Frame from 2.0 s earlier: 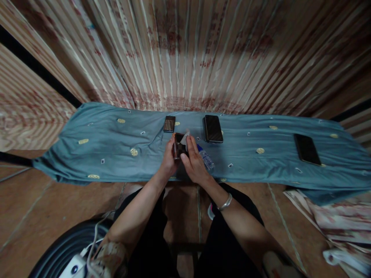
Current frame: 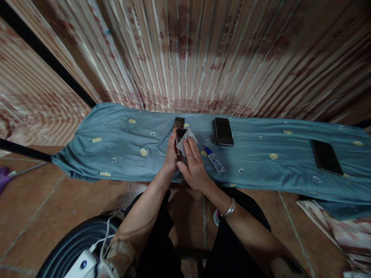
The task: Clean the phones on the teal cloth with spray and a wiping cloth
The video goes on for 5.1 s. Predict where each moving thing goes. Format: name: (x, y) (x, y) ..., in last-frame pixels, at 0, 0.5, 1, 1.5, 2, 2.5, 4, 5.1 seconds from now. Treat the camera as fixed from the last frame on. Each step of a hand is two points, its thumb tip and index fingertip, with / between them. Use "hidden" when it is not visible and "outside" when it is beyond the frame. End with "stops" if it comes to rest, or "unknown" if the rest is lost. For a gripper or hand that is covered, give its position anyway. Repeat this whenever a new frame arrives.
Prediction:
rose-gold folding phone: (181, 141) (177, 140) (174, 139) (173, 139) (181, 142) (190, 148) (194, 154) (197, 153)
light grey wiping cloth: (186, 141) (180, 141) (175, 147) (181, 144) (188, 141) (197, 139) (200, 144) (203, 145)
right hand: (177, 162)/(182, 139) (170, 163)/(174, 139) (168, 172)/(168, 148) (178, 161)/(180, 141) (185, 154)/(189, 136) (209, 137)/(195, 135) (204, 143)/(200, 142) (207, 145)/(201, 142)

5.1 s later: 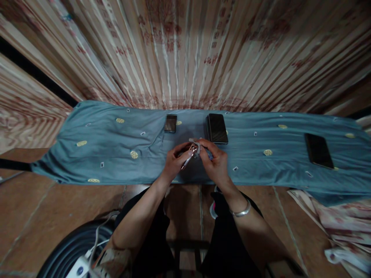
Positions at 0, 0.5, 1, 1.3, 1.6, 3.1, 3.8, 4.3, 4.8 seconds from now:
rose-gold folding phone: (190, 156) (188, 155) (186, 150) (182, 149) (180, 149) (180, 148) (180, 146) (181, 146) (184, 147)
light grey wiping cloth: (195, 147) (200, 149) (196, 150) (191, 153) (190, 156) (175, 158) (183, 158) (179, 157) (181, 151)
left hand: (195, 151)/(193, 145) (190, 147)/(193, 146) (179, 138)/(185, 144) (173, 137)/(180, 140) (171, 139)/(178, 141) (173, 144)/(178, 144) (173, 138)/(180, 141) (173, 141)/(179, 142) (183, 143)/(188, 137)
right hand: (200, 148)/(193, 144) (201, 144)/(197, 143) (196, 145)/(192, 143) (193, 150)/(189, 147) (192, 152)/(187, 150) (182, 158)/(174, 152) (187, 156)/(180, 151) (186, 162)/(175, 151) (187, 157)/(179, 143)

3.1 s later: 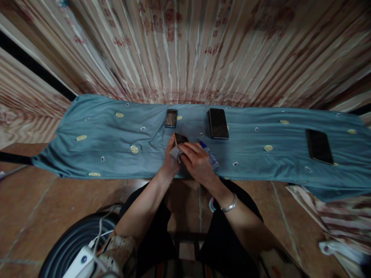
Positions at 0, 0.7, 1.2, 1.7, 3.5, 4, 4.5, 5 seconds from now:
rose-gold folding phone: (180, 143) (181, 141) (182, 140) (185, 142) (187, 152) (193, 156) (196, 152) (198, 145)
light grey wiping cloth: (176, 153) (183, 153) (179, 152) (181, 146) (185, 142) (197, 149) (201, 142) (205, 138)
left hand: (173, 138)/(179, 139) (174, 132)/(180, 135) (173, 136)/(180, 136) (183, 138)/(188, 131) (189, 141)/(191, 137) (194, 142)/(198, 149) (187, 135)/(199, 142) (206, 159)/(196, 131)
right hand: (182, 153)/(174, 146) (188, 151)/(180, 146) (186, 157)/(175, 146) (187, 152)/(180, 137) (192, 150)/(184, 136) (197, 149)/(191, 141) (200, 140)/(198, 138) (204, 136)/(202, 138)

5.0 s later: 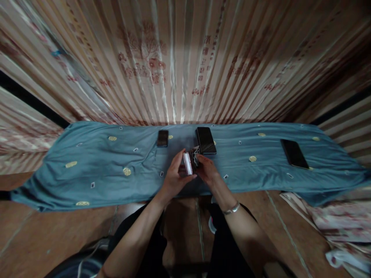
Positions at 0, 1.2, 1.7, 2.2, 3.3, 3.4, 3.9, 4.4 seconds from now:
rose-gold folding phone: (189, 163) (175, 169) (174, 162) hidden (175, 168) stops
light grey wiping cloth: (196, 155) (175, 160) (168, 171) (178, 165) (178, 162) (177, 164) stops
left hand: (198, 176)/(186, 150) (168, 153)/(180, 156) (163, 156)/(174, 156) unknown
right hand: (194, 154)/(193, 156) (179, 169)/(173, 156) (176, 182)/(167, 166) (181, 172)/(175, 156) (181, 173)/(178, 155) (179, 176)/(175, 157) (177, 179)/(173, 161) (178, 179)/(175, 161)

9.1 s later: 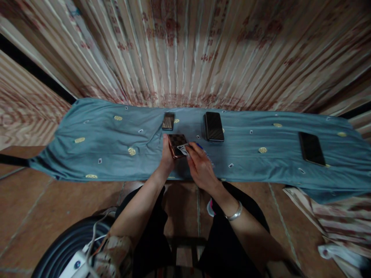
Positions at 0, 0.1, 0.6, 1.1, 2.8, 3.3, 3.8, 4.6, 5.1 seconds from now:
rose-gold folding phone: (177, 146) (177, 146) (181, 146) (180, 145) (178, 143) (182, 144) (187, 157) (183, 149) (177, 143)
light grey wiping cloth: (183, 149) (181, 149) (179, 152) (177, 157) (172, 154) (176, 148) (187, 141) (190, 140) (176, 150)
left hand: (165, 134)/(181, 136) (165, 135)/(180, 136) (170, 138)/(183, 141) (168, 135)/(182, 140) (167, 134)/(180, 139) (174, 135)/(184, 139) (184, 140)/(193, 140) (171, 137)/(187, 134) (166, 136)/(179, 140)
right hand: (189, 157)/(182, 146) (188, 157)/(181, 147) (184, 158)/(178, 151) (184, 162)/(174, 156) (178, 162)/(169, 151) (180, 157)/(174, 141) (191, 147)/(183, 141) (193, 147)/(186, 138) (183, 155)/(176, 148)

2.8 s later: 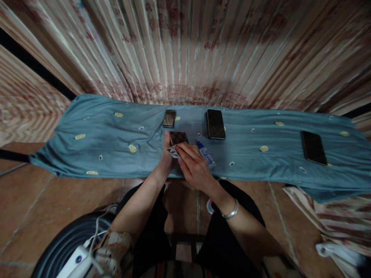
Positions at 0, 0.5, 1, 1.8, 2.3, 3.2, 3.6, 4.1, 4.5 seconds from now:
rose-gold folding phone: (179, 141) (183, 142) (188, 155) (184, 147) (178, 141) (181, 140) (183, 141) (181, 140) (179, 142)
light grey wiping cloth: (173, 151) (177, 146) (189, 138) (192, 138) (178, 147) (185, 142) (185, 140) (190, 141) (198, 140)
left hand: (168, 132)/(181, 136) (175, 133)/(186, 136) (186, 138)/(194, 137) (172, 135)/(188, 132) (167, 134)/(180, 137) (171, 134)/(183, 137) (173, 134)/(186, 137) (167, 134)/(184, 135) (165, 132)/(182, 133)
right hand: (179, 159)/(170, 148) (182, 155)/(175, 139) (192, 144)/(184, 138) (194, 145)/(187, 136) (184, 153)/(177, 145) (189, 147)/(185, 138) (188, 145)/(186, 135) (193, 145)/(190, 136) (196, 144)/(193, 138)

